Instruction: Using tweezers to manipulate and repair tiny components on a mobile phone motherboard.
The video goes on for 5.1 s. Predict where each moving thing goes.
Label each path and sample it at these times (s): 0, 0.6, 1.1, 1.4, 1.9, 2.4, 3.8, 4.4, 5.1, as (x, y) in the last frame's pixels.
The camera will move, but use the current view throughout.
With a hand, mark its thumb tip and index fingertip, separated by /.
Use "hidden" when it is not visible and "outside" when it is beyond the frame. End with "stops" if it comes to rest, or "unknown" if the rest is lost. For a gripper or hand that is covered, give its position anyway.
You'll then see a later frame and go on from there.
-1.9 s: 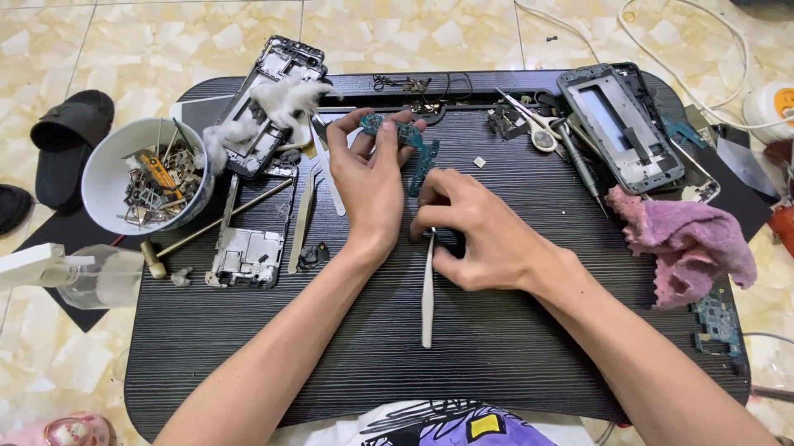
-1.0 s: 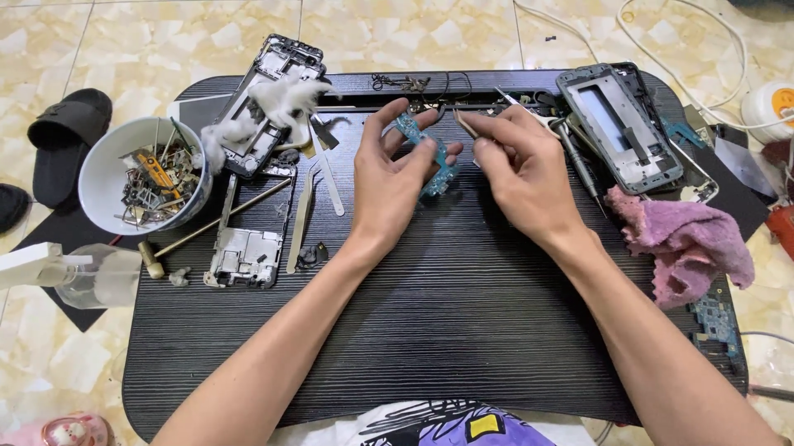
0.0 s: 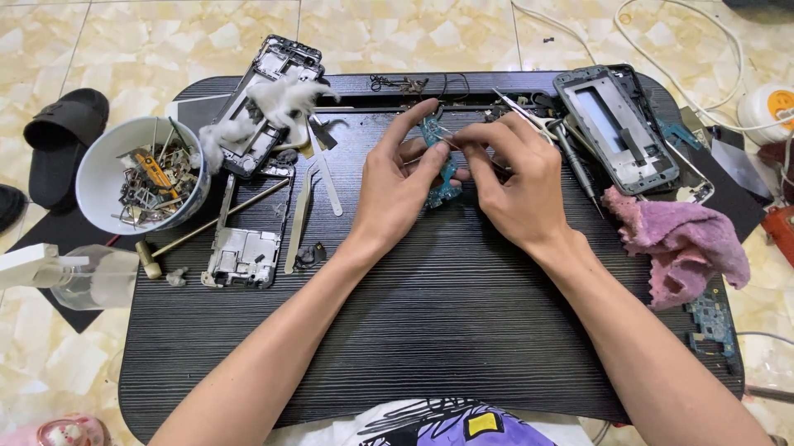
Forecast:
curved metal tweezers: (474, 149) (475, 144) (474, 146) (473, 151) (468, 150) (456, 154) (463, 163) (458, 157) (457, 155)
left hand: (437, 146)/(430, 98) (437, 141)/(439, 120) (436, 139)/(436, 117) (429, 140)/(432, 113) (438, 154)/(405, 99) (443, 159)/(416, 106) (442, 161)/(434, 118) stops
right hand: (465, 142)/(448, 138) (469, 137)/(456, 131) (467, 139)/(454, 134) (457, 149)/(450, 130) (462, 146)/(451, 135) (462, 149)/(444, 139) (459, 163)/(450, 160) (465, 163)/(448, 144) (461, 162)/(444, 144)

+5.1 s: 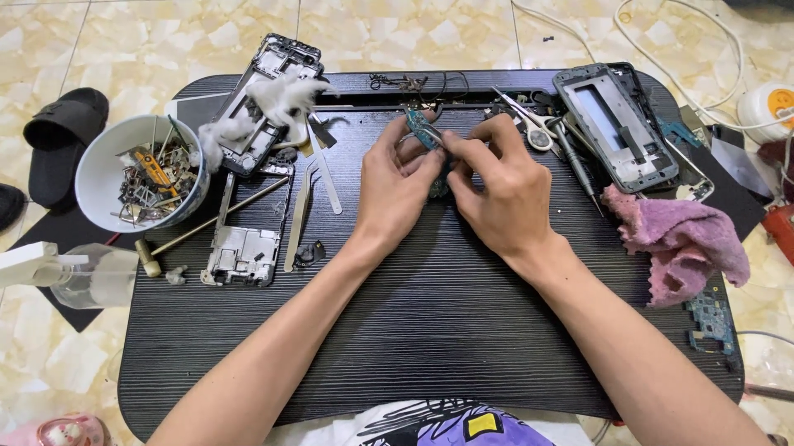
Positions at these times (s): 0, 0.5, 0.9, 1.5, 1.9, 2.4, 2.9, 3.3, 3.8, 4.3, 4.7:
curved metal tweezers: (457, 152) (464, 157) (458, 152) (456, 152) (458, 151) (456, 146) (463, 153) (472, 147) stops
right hand: (461, 160)/(444, 141) (463, 158)/(449, 145) (467, 157)/(450, 143) (459, 159)/(443, 149) (464, 157)/(447, 143) (465, 152)/(443, 132) (464, 158)/(449, 145) (470, 148)/(457, 128) (469, 131)/(452, 124) (466, 136)/(455, 125) (461, 138)/(453, 130)

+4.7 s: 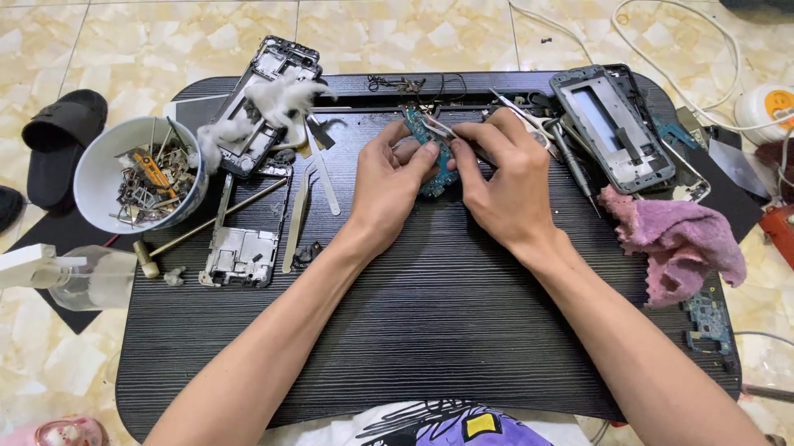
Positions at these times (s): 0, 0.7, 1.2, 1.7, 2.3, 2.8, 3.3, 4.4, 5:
left hand: (441, 147)/(435, 118) (438, 144)/(431, 120) (434, 142)/(434, 119) (433, 140)/(431, 122) (438, 136)/(441, 122) (428, 139)/(432, 133) (438, 138)/(443, 134) (431, 141)/(430, 144) (437, 144)/(437, 145)

